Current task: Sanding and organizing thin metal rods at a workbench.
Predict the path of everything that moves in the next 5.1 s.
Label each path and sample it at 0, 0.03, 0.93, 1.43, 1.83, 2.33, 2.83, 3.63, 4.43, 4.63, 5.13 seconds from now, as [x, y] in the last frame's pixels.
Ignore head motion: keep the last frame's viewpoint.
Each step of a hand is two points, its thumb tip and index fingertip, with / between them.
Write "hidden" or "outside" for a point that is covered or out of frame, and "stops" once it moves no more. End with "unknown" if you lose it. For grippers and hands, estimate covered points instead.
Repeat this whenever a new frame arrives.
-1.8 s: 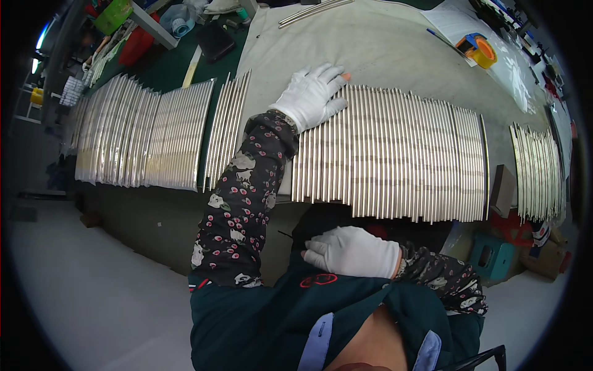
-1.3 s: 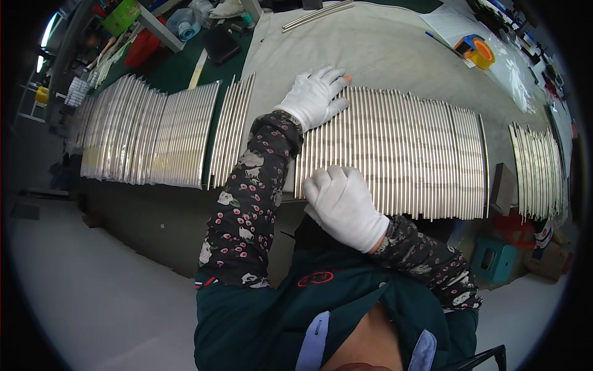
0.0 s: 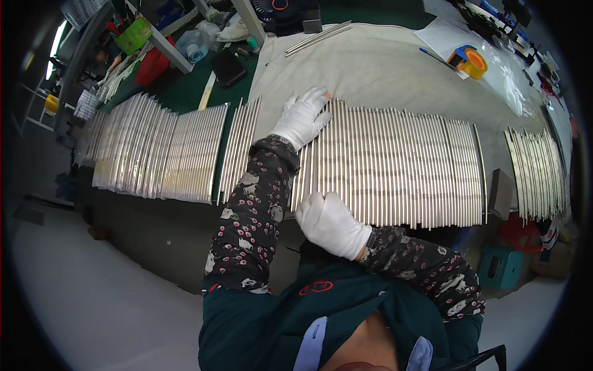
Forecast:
brown sanding block: [500, 194] [500, 194] [500, 194] [500, 194] [489, 184] [493, 208] [494, 212] [483, 213] [492, 220] [480, 230] [486, 211]
thin metal rod: [311, 160] [311, 160] [330, 148] [454, 144] [466, 143] [472, 150] stops
left hand: [329, 116]/[327, 96] [329, 117]/[327, 97] [327, 142]/[329, 146] [465, 154]/[458, 156] [473, 153]/[468, 153] [479, 163]/[474, 160] [480, 164]/[474, 162] stops
right hand: [308, 217]/[311, 213] [308, 218]/[311, 214] [348, 211]/[350, 207] [477, 217]/[490, 210] [476, 199]/[495, 181] [478, 220]/[498, 201] [484, 223]/[501, 204] [471, 228]/[485, 205] [479, 231]/[495, 212] [464, 245]/[481, 223] [474, 226]/[489, 204]

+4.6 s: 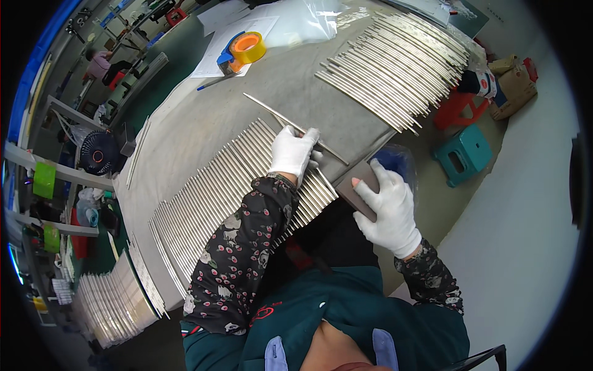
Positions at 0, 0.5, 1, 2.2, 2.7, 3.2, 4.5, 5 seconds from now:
brown sanding block: [361, 189] [353, 168] [340, 165] [375, 160] [359, 165] [367, 211] [375, 198] [341, 219]
thin metal rod: [297, 127] [298, 126] [297, 128] [299, 126] [318, 137] [307, 148] hidden hidden
wide row of thin metal rods: [237, 193] [237, 193] [237, 193] [237, 193] [237, 193] [245, 197] stops
left hand: [317, 129]/[308, 136] [318, 129]/[308, 137] [317, 130]/[308, 139] [320, 128]/[307, 138] [312, 138]/[306, 124] [306, 167]/[308, 146] [328, 152]/[328, 127] [321, 156]/[323, 131]
right hand: [360, 214]/[355, 183] [355, 190]/[348, 159] [341, 189]/[334, 159] [372, 180]/[373, 148] [357, 187]/[356, 156] [367, 235]/[365, 202] [368, 220]/[372, 189] [342, 241]/[339, 210]

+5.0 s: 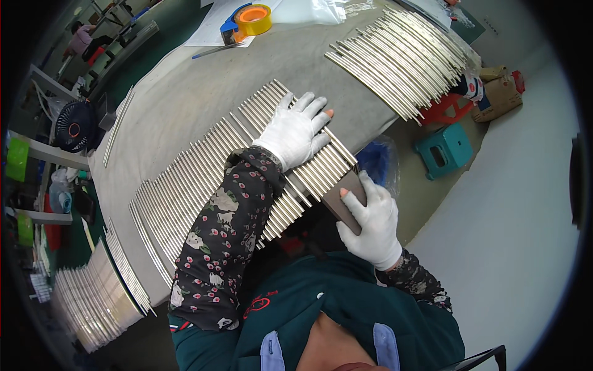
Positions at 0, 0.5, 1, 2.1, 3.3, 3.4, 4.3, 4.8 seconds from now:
brown sanding block: [347, 201] [373, 175] [373, 191] [331, 215] [357, 197] [356, 200] [289, 239] [350, 196]
wide row of thin metal rods: [241, 179] [245, 175] [241, 179] [239, 186] [232, 189] [226, 198] [238, 186] [223, 196]
left hand: [324, 137]/[327, 112] [336, 129]/[337, 107] [332, 123]/[331, 93] [275, 146]/[272, 116] [269, 143]/[266, 106] [239, 164]/[236, 120] [243, 161]/[237, 128] [175, 219]/[160, 186]
right hand: [344, 224]/[344, 192] [367, 193]/[374, 164] [366, 209]/[372, 180] [329, 235]/[328, 206] [351, 214]/[352, 184] [352, 217]/[354, 186] [299, 255]/[276, 235] [351, 215]/[347, 182]

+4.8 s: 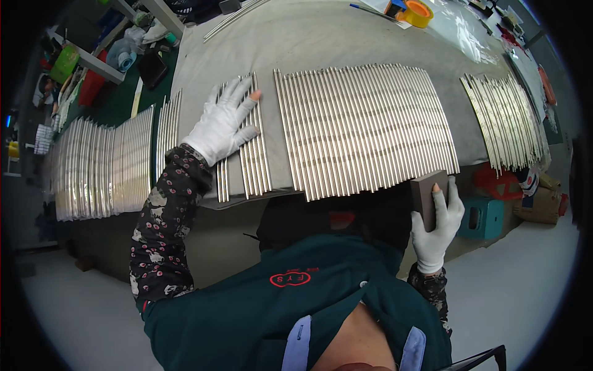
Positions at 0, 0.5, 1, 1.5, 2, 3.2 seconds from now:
brown sanding block: [430, 198] [414, 198] [390, 201] [305, 221] [319, 221] [457, 113]
wide row of thin metal rods: [341, 132] [340, 132] [346, 131] [344, 130] [347, 132] [357, 133]
left hand: [253, 129]/[259, 89] [270, 94]/[272, 62] [291, 80]/[278, 70] [291, 79]/[279, 68] [289, 80]/[277, 70] [273, 95]/[266, 82]
right hand: [419, 215]/[437, 185] [402, 219]/[419, 184] [382, 223]/[392, 189] [304, 239]/[288, 229] [319, 234]/[307, 222] [446, 135]/[464, 107]

